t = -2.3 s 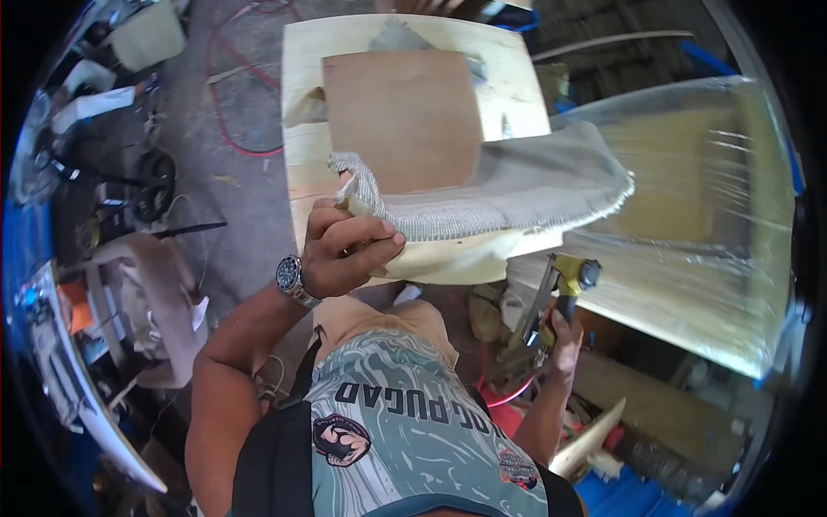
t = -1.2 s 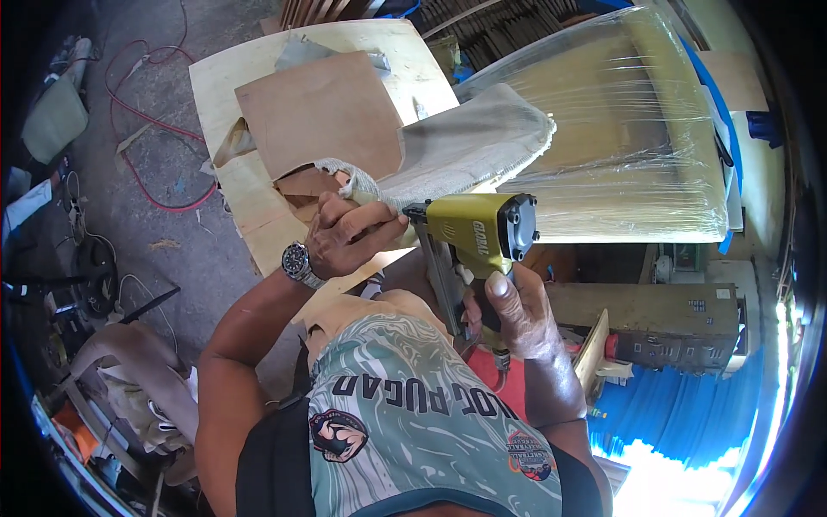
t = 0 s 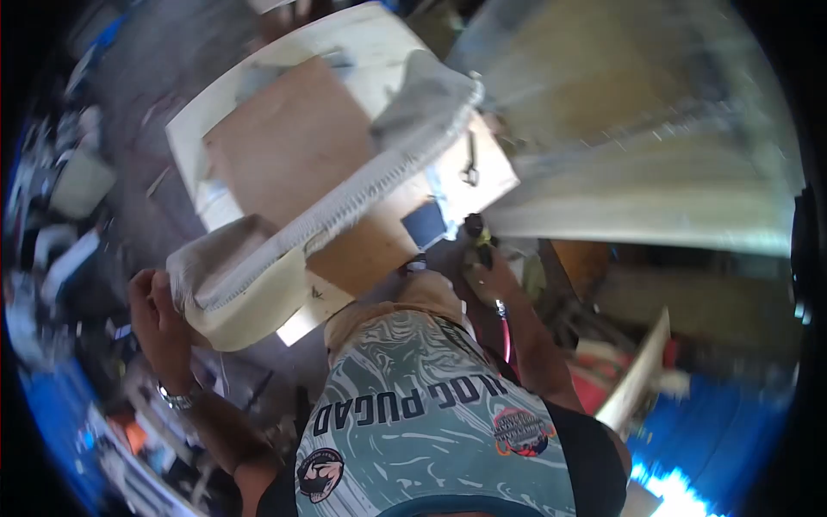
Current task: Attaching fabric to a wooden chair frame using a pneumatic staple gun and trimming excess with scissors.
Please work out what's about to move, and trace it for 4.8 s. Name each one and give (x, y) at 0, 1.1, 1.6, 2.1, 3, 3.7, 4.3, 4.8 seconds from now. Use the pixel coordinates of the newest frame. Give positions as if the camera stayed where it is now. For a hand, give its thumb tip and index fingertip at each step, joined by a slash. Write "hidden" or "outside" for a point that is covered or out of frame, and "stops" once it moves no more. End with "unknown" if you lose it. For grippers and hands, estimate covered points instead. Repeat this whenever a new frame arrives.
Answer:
wooden chair frame with gray fabric: (329, 194) (386, 174) (367, 289) (361, 260) (322, 178) (320, 176) (331, 197) (316, 177)
yellow pneumatic staple gun: (479, 240) (469, 162) stops
left hand: (155, 274)/(156, 271) (352, 247)/(329, 224) (427, 404)/(417, 403) (359, 392)/(344, 388) (310, 297)/(297, 300) (312, 293)/(310, 302) (318, 302)/(305, 309) (331, 302)/(315, 306)
right hand: (477, 265)/(490, 246) (477, 82)/(477, 50) (515, 247)/(510, 227) (501, 281)/(503, 266) (427, 207)/(440, 203) (428, 251)/(430, 237) (407, 171)/(422, 150) (317, 283)/(295, 288)

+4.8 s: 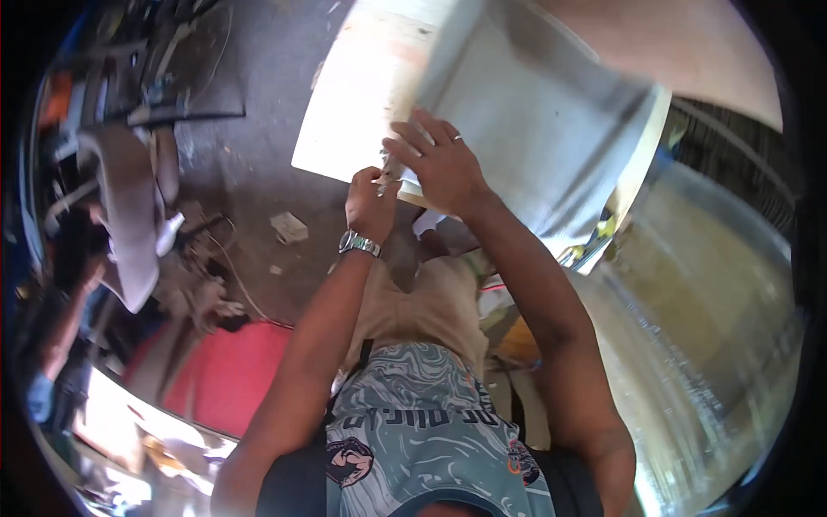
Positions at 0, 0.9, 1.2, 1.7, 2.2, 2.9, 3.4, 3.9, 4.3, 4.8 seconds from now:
wooden chair frame with gray fabric: (556, 103) (559, 87) (550, 96) (543, 112) (508, 147) (476, 154) (491, 145) (483, 148) (467, 144) (458, 146)
left hand: (395, 185)/(376, 169) (400, 182)/(396, 157) (396, 182)/(394, 174) (410, 182)/(386, 172) (384, 178)/(376, 175) (379, 195)/(356, 196) (381, 186)/(364, 179) (381, 203)/(353, 204) (368, 200)/(371, 196) (369, 205)/(361, 204)
right hand: (426, 165)/(401, 142) (411, 143)/(409, 143) (406, 150)/(405, 144) (399, 145)/(397, 143) (587, 181)/(612, 182) (578, 187)/(595, 201) (568, 196)/(601, 196) (482, 162)/(511, 165) stops

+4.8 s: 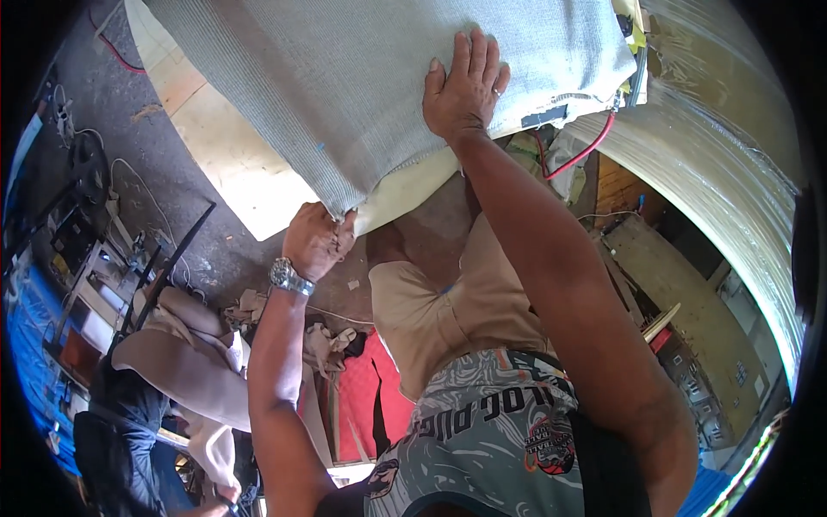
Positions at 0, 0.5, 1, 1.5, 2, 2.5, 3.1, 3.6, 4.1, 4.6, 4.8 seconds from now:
wooden chair frame with gray fabric: (388, 71) outside (406, 37) (394, 51) (432, 68) (444, 45) (448, 69) (437, 55) outside outside outside
yellow pneumatic staple gun: (632, 41) (632, 41) (621, 42) (652, 186) (431, 297) (414, 238) (429, 238) (420, 224) (515, 254) (558, 198) (565, 203)
left hand: (354, 216)/(346, 220) (326, 196)/(332, 177) (305, 212)/(302, 197) (329, 193)/(328, 173) (335, 184)/(332, 167) (343, 188)/(338, 171) (353, 202)/(345, 198) (340, 202)/(334, 195) (295, 147)/(288, 153) (277, 125)/(265, 152) (261, 136)/(255, 161)
right hand: (433, 67)/(462, 36) (452, 113)/(472, 73) (596, 57)/(615, 63) (628, 190)/(630, 183) (442, 301)/(436, 259) (460, 230)/(407, 208) (466, 228)/(424, 205) (448, 217)/(424, 193) (512, 264)/(524, 242) (544, 218)/(555, 198) (557, 224)/(565, 198)

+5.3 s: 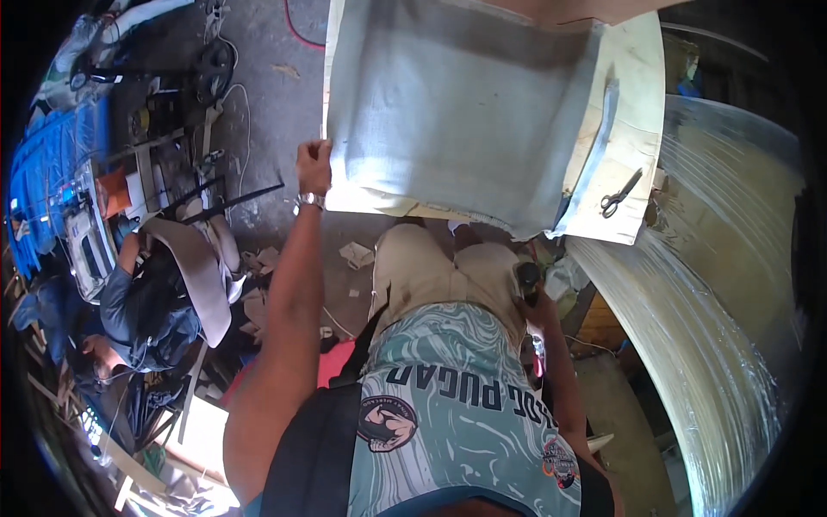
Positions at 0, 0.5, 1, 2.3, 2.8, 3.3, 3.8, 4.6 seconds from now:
wooden chair frame with gray fabric: (465, 90) (468, 88) (464, 74) (457, 47) (388, 42) (378, 47) (342, 17) (434, 37)
yellow pneumatic staple gun: (529, 282) (516, 279) (580, 202) (585, 185) (658, 274) stops
left hand: (331, 144)/(321, 150) (381, 197)/(361, 191) (348, 157)/(329, 143) (235, 70)/(224, 75) (315, 163)/(314, 126) (311, 154)/(320, 103) (329, 251)/(337, 214) (274, 155)/(393, 248)
right hand: (515, 301)/(529, 289) (509, 300)/(524, 278) (569, 222)/(592, 204) (579, 187)/(601, 183) (433, 173)/(439, 83) (410, 115)/(391, 79) (427, 210)/(400, 193) (408, 206)/(376, 163)

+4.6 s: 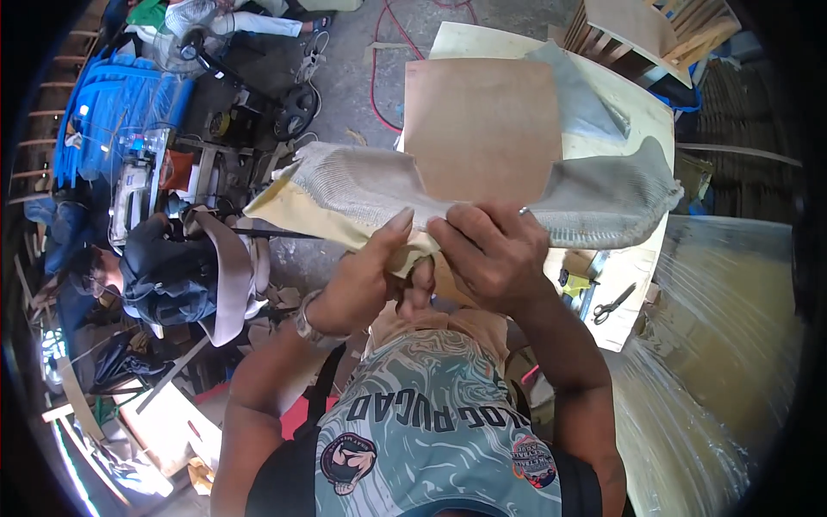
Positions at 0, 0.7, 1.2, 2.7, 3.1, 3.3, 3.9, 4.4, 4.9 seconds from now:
wooden chair frame with gray fabric: (478, 174) (487, 175) (454, 179) (449, 176) (441, 173) (441, 174) (428, 181) (438, 179) (435, 175)
yellow pneumatic staple gun: (580, 274) (580, 274) (580, 274) (549, 379) (482, 331) (468, 325) (533, 352) (541, 268) (432, 271)
left hand: (386, 206)/(430, 277) (401, 188)/(385, 247) (395, 249)/(411, 269) (462, 264)/(483, 268) (456, 262)/(461, 273) (458, 252)/(463, 260) (408, 342)/(433, 324) (332, 259)/(343, 222) (336, 235)/(344, 222)
right hand: (445, 254)/(438, 226) (499, 195)/(513, 164) (479, 174)/(483, 145) (476, 407)/(534, 368) (405, 368)/(482, 336) (393, 348)/(466, 336) (511, 362)/(516, 363) (523, 280)/(553, 277) (395, 289)/(435, 206)

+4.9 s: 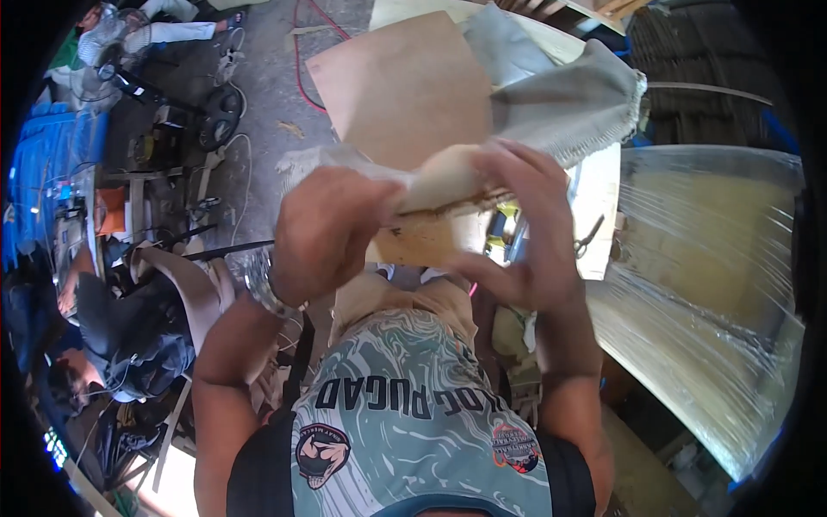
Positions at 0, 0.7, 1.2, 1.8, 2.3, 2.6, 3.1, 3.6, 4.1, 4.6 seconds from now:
wooden chair frame with gray fabric: (446, 136) (441, 134) (434, 138) (460, 168) (447, 159) (443, 151) (442, 139) (436, 131) (433, 133) (451, 132)
yellow pneumatic staple gun: (505, 227) hidden hidden hidden hidden (529, 270) (558, 308) (517, 285) (480, 296) (568, 285)
left hand: (374, 215)/(393, 194) (385, 228)/(395, 195) (390, 231)/(403, 209) (374, 240)/(392, 223) (384, 254)/(410, 248) (415, 241)/(427, 235) (416, 239)/(432, 232) (421, 252)/(428, 254) (407, 263)/(405, 265) (441, 299)/(424, 263)
right hand: (458, 259)/(500, 160) (447, 212)/(417, 188) (441, 242)/(426, 232) (487, 260)/(502, 251) (494, 222)/(507, 219) (518, 250)/(517, 256) (512, 373)/(559, 301) (464, 335)/(495, 306) (433, 350)/(465, 339) (549, 301)/(563, 291)

